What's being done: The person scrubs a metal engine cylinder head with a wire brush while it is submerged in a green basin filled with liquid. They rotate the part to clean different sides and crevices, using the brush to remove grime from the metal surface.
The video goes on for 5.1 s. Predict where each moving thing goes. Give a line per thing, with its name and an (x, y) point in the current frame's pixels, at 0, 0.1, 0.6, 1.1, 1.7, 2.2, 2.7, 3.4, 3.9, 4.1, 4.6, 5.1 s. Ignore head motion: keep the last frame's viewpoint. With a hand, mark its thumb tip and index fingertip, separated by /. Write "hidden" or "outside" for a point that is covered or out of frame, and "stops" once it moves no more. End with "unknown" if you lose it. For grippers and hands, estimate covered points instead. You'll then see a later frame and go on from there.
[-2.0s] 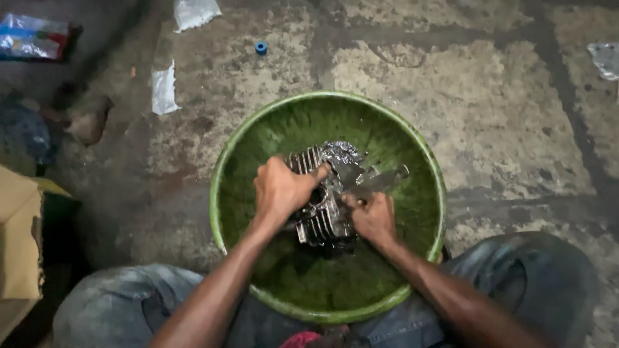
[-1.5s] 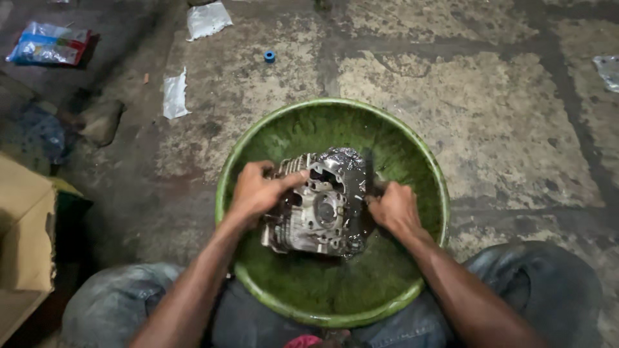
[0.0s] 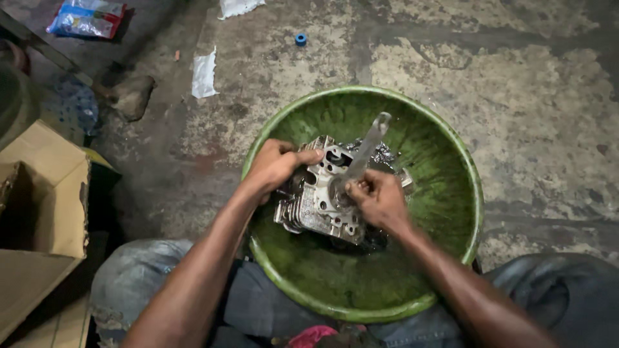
metal engine cylinder head: (319, 193) (318, 193) (320, 192) (324, 206) (338, 184) stops
flat metal scraper blade: (367, 152) (358, 155) (366, 160) (410, 140) (399, 134) (406, 132) (388, 133) (397, 138) (389, 147) (392, 144) (384, 157) (391, 160)
left hand: (319, 157)/(301, 159) (317, 156)/(302, 159) (315, 154)/(294, 152) (326, 167)/(321, 157) (349, 158)/(359, 146) (371, 218)/(372, 135) stops
right hand: (350, 185)/(348, 183) (349, 193)/(345, 191) (346, 196)/(347, 196) (391, 164)/(387, 162) (392, 167)/(394, 168) (391, 166)/(394, 167) (391, 175)/(393, 176) (391, 179)/(391, 179) (390, 188)/(394, 183) (389, 184)/(389, 181) (394, 188)/(395, 177) (402, 186)/(395, 173)

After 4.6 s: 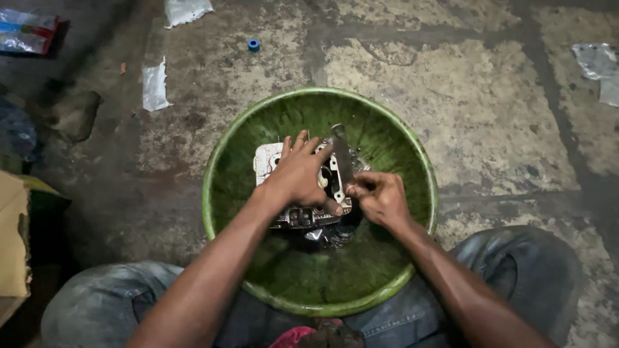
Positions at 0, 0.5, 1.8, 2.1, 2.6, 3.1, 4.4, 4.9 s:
flat metal scraper blade: (342, 158) (349, 160) (344, 168) (337, 170) (348, 163) (351, 171) (347, 176) (353, 173)
right hand: (354, 187)/(354, 176) (360, 184)/(354, 172) (361, 189)/(350, 182) (360, 185)/(349, 182) (360, 187)/(349, 177) (362, 190)/(352, 183) (364, 192)/(353, 181) (353, 197)/(355, 189)

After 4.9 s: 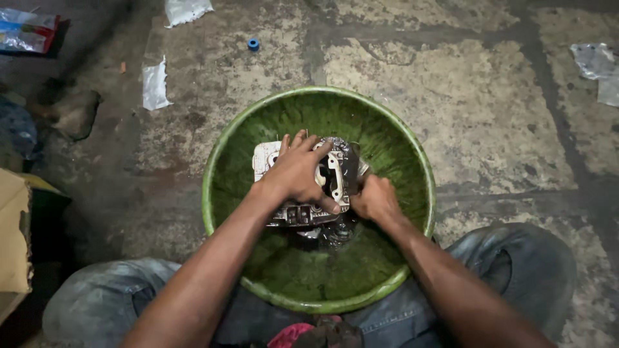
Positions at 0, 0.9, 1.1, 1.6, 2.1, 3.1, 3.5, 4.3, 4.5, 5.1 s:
flat metal scraper blade: (353, 171) (361, 126) (364, 128) (362, 139) (362, 136) (353, 144) (352, 136) (353, 135) (349, 142) (372, 127)
left hand: (331, 216)/(328, 140) (333, 215)/(330, 139) (333, 214)/(336, 145) (333, 213)/(342, 147) (332, 214)/(342, 149) (332, 216)/(340, 148) (335, 217)/(335, 146) (336, 217)/(335, 147) (332, 221)/(332, 150) (342, 209)/(332, 146)
right hand: (353, 195)/(355, 187) (348, 160)/(351, 154) (350, 160)/(354, 153) (352, 164)/(350, 156) (353, 162)/(353, 155) (349, 169)/(345, 160) (345, 160)/(346, 151) (348, 162)/(348, 153) (349, 167)/(350, 159) (354, 158)/(357, 154)

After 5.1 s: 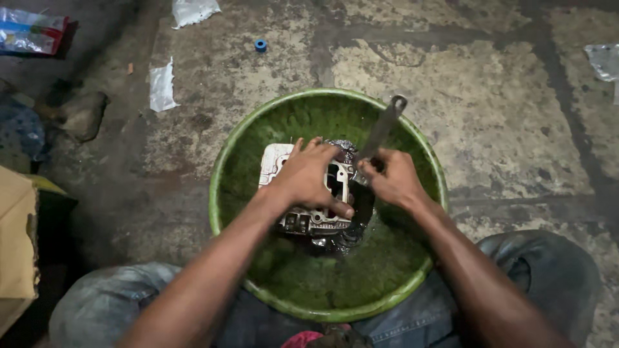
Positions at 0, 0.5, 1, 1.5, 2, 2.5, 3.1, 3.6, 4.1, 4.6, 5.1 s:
metal engine cylinder head: (306, 189) (299, 188) stops
flat metal scraper blade: (380, 133) (361, 145) (392, 164) (388, 154) (382, 155) (358, 204) (360, 210) stops
small dark scouring pad: hidden hidden hidden hidden hidden (364, 172) (364, 171) (355, 174) (346, 200) (348, 195) (338, 202)
left hand: (348, 217)/(338, 151) (350, 216)/(346, 157) (351, 204)/(352, 171) (344, 194)/(345, 177) (347, 200)/(351, 171) (346, 204)/(349, 186) (319, 238)/(350, 165) (320, 238)/(345, 158) (321, 236)/(345, 156) (316, 232)/(342, 157) (315, 233)/(343, 159)
right hand: (360, 164)/(363, 160) (360, 175)/(361, 168) (364, 185)/(366, 183) (360, 180)/(363, 178) (366, 179)/(369, 173) (369, 220)/(373, 208) (370, 197)/(374, 159) (354, 176)/(358, 162) (344, 206)/(345, 187) (341, 200)/(345, 189) (338, 207)/(336, 192)

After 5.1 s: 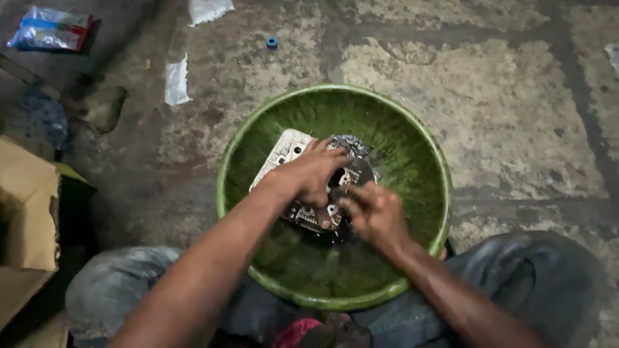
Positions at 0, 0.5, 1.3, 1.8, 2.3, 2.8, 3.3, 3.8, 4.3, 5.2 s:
small dark scouring pad: (341, 195) (352, 201) (351, 202) (368, 161) (362, 160) (361, 173) (358, 192) (360, 181) (361, 179) (365, 169)
left hand: (321, 226)/(351, 156) (318, 223)/(349, 155) (320, 220)/(350, 152) (357, 197)/(308, 124) (340, 210)/(329, 132) (330, 218)/(341, 131) (332, 215)/(340, 135) (331, 213)/(344, 137) (337, 204)/(337, 133) (341, 207)/(329, 149)
right hand: (343, 202)/(342, 187) (367, 222)/(349, 197) (365, 221)/(347, 200) (374, 169)/(373, 150) (359, 165)/(363, 151) (355, 183)/(355, 166) (355, 200)/(357, 189) (355, 186)/(365, 171) (355, 182)/(360, 178) (359, 172)/(364, 165)

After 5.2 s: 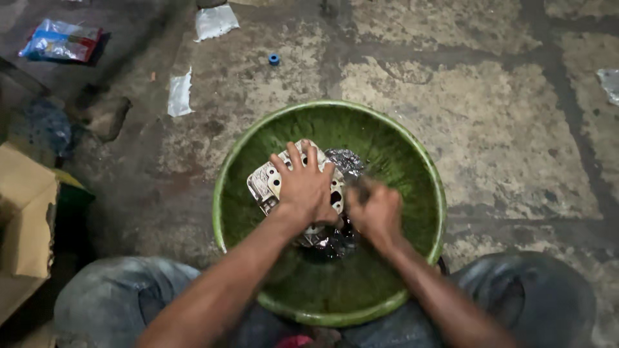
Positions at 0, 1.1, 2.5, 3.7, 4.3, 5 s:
metal engine cylinder head: (296, 191) (306, 212) (299, 202) stops
flat metal scraper blade: hidden (360, 201) (362, 167) (338, 153) (328, 151) (343, 159)
left hand: (334, 223)/(323, 167) (325, 214)/(312, 169) (303, 237)/(313, 169) (309, 243)/(316, 176) stops
right hand: (351, 190)/(357, 182) (368, 216)/(365, 201) (341, 177)/(347, 181) (338, 180)/(349, 181) (332, 185)/(338, 181) (332, 189)/(333, 184)

